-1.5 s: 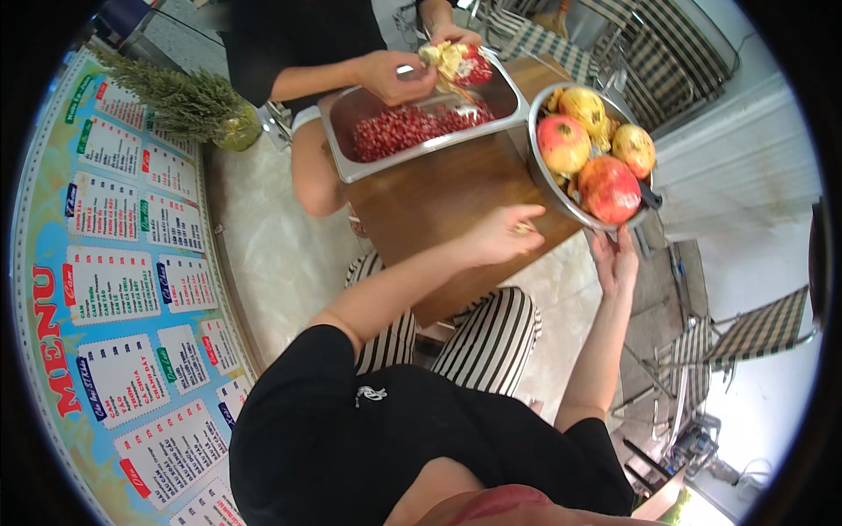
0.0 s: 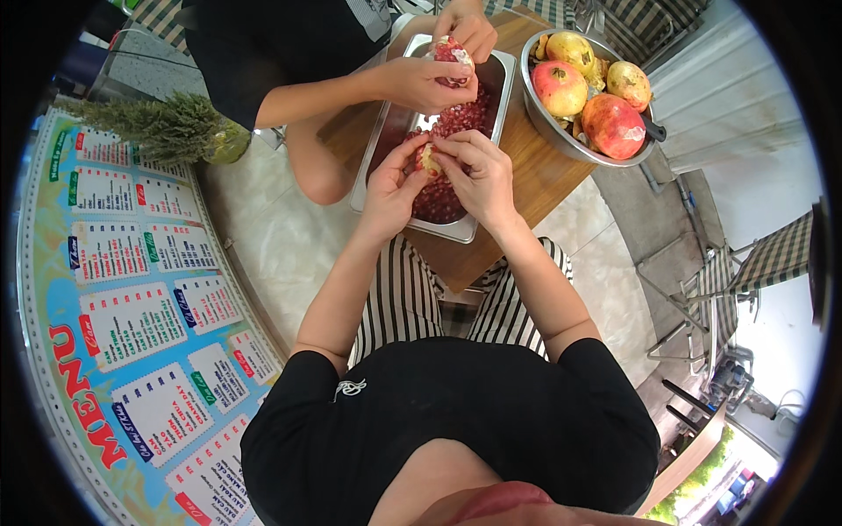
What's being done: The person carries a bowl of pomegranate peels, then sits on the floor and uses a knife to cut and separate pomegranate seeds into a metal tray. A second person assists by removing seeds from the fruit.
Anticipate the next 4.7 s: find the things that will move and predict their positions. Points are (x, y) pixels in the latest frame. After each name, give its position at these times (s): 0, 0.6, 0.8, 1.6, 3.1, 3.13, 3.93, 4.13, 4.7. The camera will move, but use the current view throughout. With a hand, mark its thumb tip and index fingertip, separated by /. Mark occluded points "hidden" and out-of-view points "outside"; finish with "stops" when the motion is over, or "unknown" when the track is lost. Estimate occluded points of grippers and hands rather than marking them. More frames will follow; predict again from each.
small pomegranate piece: (428, 159) (434, 163) (427, 164) (417, 148) (411, 152) (411, 153) (415, 154) (414, 155) (418, 164)
left hand: (428, 172)/(427, 138) (425, 174)/(430, 143) (421, 173)/(425, 144) (414, 160)/(408, 134) (398, 154)/(402, 136) (397, 153)/(399, 134) (424, 154)/(420, 149) (422, 153)/(419, 151) (417, 156)/(421, 155)
right hand: (439, 157)/(438, 145) (444, 151)/(440, 145) (441, 155)/(439, 149) (428, 172)/(426, 155) (436, 131)/(424, 134) (437, 131)/(425, 133) (436, 151)/(429, 140) stops

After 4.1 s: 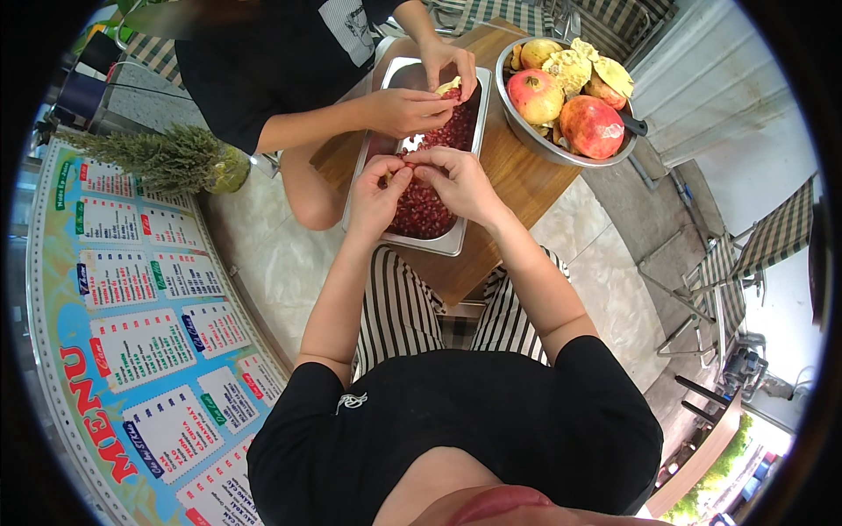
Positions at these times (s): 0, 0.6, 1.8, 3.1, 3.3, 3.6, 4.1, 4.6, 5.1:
small pomegranate piece: (400, 175) (404, 183) (407, 173) (397, 171) (396, 170) (400, 175) (395, 170) (524, 120) hidden
left hand: (407, 172)/(405, 171) (403, 175)/(408, 174) (405, 181)/(398, 158) (394, 173)/(392, 157) (396, 173)/(392, 156) (397, 175)/(397, 157) (392, 174)/(389, 154) (393, 181)/(378, 157) (394, 187)/(382, 163)
right hand: (418, 171)/(410, 161) (417, 174)/(410, 162) (484, 146)/(486, 137) (402, 169)/(398, 157) (406, 161)/(400, 151) (407, 159)/(402, 152) (417, 150)/(410, 143) (525, 134)/(529, 125) (568, 131)/(609, 106)

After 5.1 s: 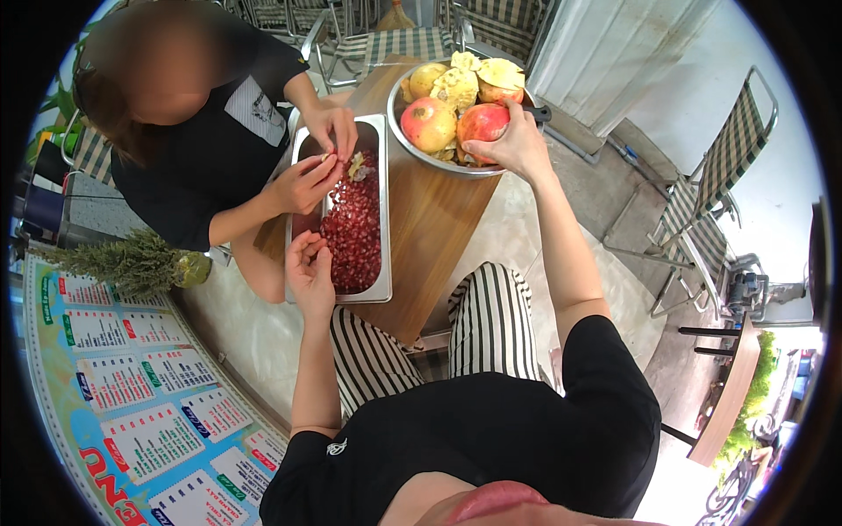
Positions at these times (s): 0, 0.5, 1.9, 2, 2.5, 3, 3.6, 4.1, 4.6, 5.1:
large red pomegranate: (484, 130) (485, 104) hidden hidden (410, 247) (445, 232) (414, 235) (428, 230) (373, 237) (371, 237)
black-handled knife: (537, 114) (537, 114) (528, 107) (541, 111) (529, 143) (518, 137) (524, 115) (501, 163) (478, 202) (415, 241)
left hand: (324, 250)/(308, 232) (400, 216)/(383, 184) unknown
right hand: (470, 145)/(507, 105) (519, 84)/(491, 87) (580, 115)/(574, 101) (597, 120)/(591, 108) (569, 184)/(588, 172) (547, 184)/(561, 174) (524, 173)/(545, 174) (472, 222)/(452, 193) (471, 233)/(461, 216) (444, 279)/(430, 207)

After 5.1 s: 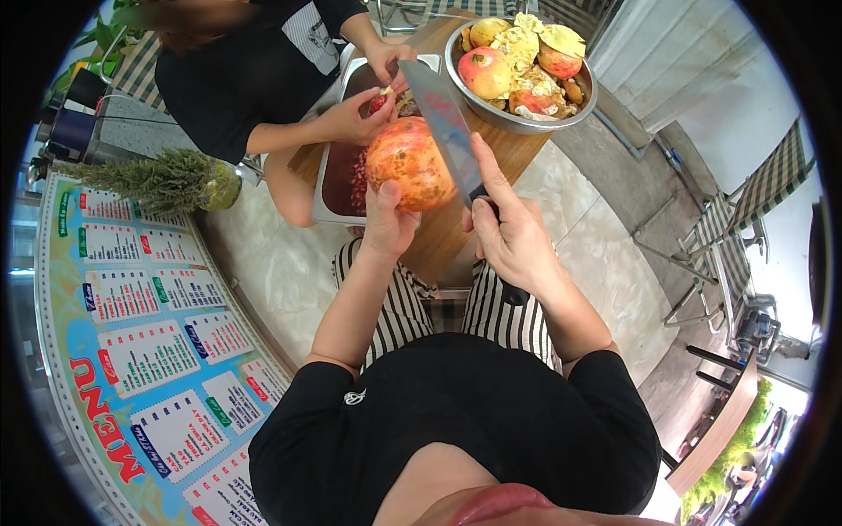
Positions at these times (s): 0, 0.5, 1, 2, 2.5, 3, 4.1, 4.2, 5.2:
large red pomegranate: (413, 163) (416, 160) (400, 134) (426, 177) (405, 159) (389, 141) (392, 135) (391, 129) (429, 141)
black-handled knife: (459, 168) (465, 162) (453, 188) (451, 140) (488, 175) (512, 160) (470, 180) (469, 189) (462, 140)
left hand: (386, 179)/(406, 141) (407, 182)/(395, 128) (363, 138)/(392, 112) (378, 135)/(425, 136) (350, 129)/(412, 119) (326, 148)/(389, 110) (334, 148)/(370, 102) (330, 143)/(370, 101) (377, 112)/(433, 118)
right hand: (482, 211)/(481, 136) (482, 205)/(487, 129) (470, 244)/(483, 177) (499, 200)/(473, 132) (535, 234)/(509, 176) (534, 206)/(536, 137) (485, 224)/(493, 148) (483, 232)/(490, 159) (509, 204)/(487, 136)

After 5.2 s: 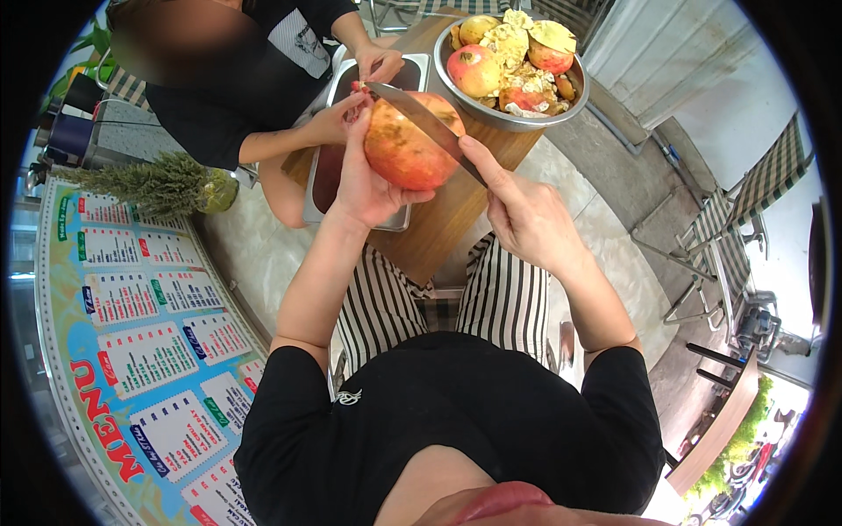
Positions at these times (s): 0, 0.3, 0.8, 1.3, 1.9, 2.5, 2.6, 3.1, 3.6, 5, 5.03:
large red pomegranate: (414, 141) (430, 153) (409, 141) (427, 146) (409, 170) (390, 137) (381, 122) (397, 116) (413, 113) (408, 148) (408, 149)
black-handled knife: (445, 138) (442, 132) (475, 164) (544, 121) (450, 149) (451, 148) (452, 152) (462, 132) (468, 106) (472, 128) (468, 130)
left hand: (362, 113)/(419, 117) (384, 116)/(437, 129) (357, 115)/(429, 116) (344, 182)/(398, 90) (393, 212)/(396, 114) (364, 156)/(369, 88) (350, 143)/(365, 78) (365, 130)/(384, 75) (369, 106)/(401, 67) (414, 180)/(376, 96) (422, 183)/(378, 96)
right hand: (495, 202)/(469, 134) (489, 198)/(465, 127) (516, 211)/(514, 156) (474, 177)/(572, 81) (497, 227)/(484, 145) (495, 227)/(483, 146) (498, 231)/(487, 151) (494, 205)/(495, 127) (486, 187)/(503, 107) (508, 202)/(514, 124) (499, 209)/(497, 133)

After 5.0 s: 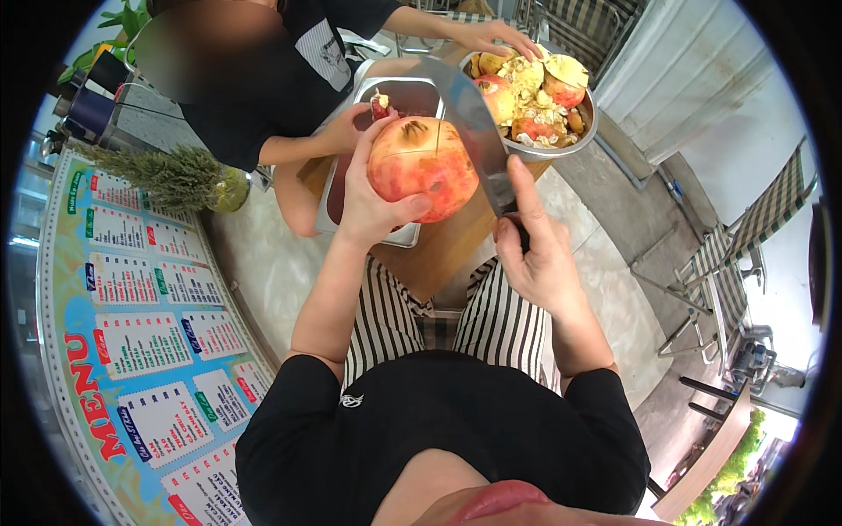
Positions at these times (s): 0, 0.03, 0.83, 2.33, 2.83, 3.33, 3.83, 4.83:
large red pomegranate: (424, 168) (423, 170) (422, 158) (431, 167) (440, 167) (434, 149) (449, 142) (431, 163)
left hand: (428, 199)/(397, 117) (435, 202)/(400, 118) (436, 180)/(405, 113) (454, 216)/(411, 125) (463, 212)/(420, 124) (458, 193)/(413, 109) (453, 142)/(445, 109) (459, 204)/(410, 122)
right hand: (513, 227)/(523, 154) (504, 232)/(507, 161) (498, 230)/(495, 156) (506, 234)/(506, 169) (507, 223)/(504, 150) (500, 233)/(503, 167) (501, 211)/(519, 157) (517, 228)/(520, 162)

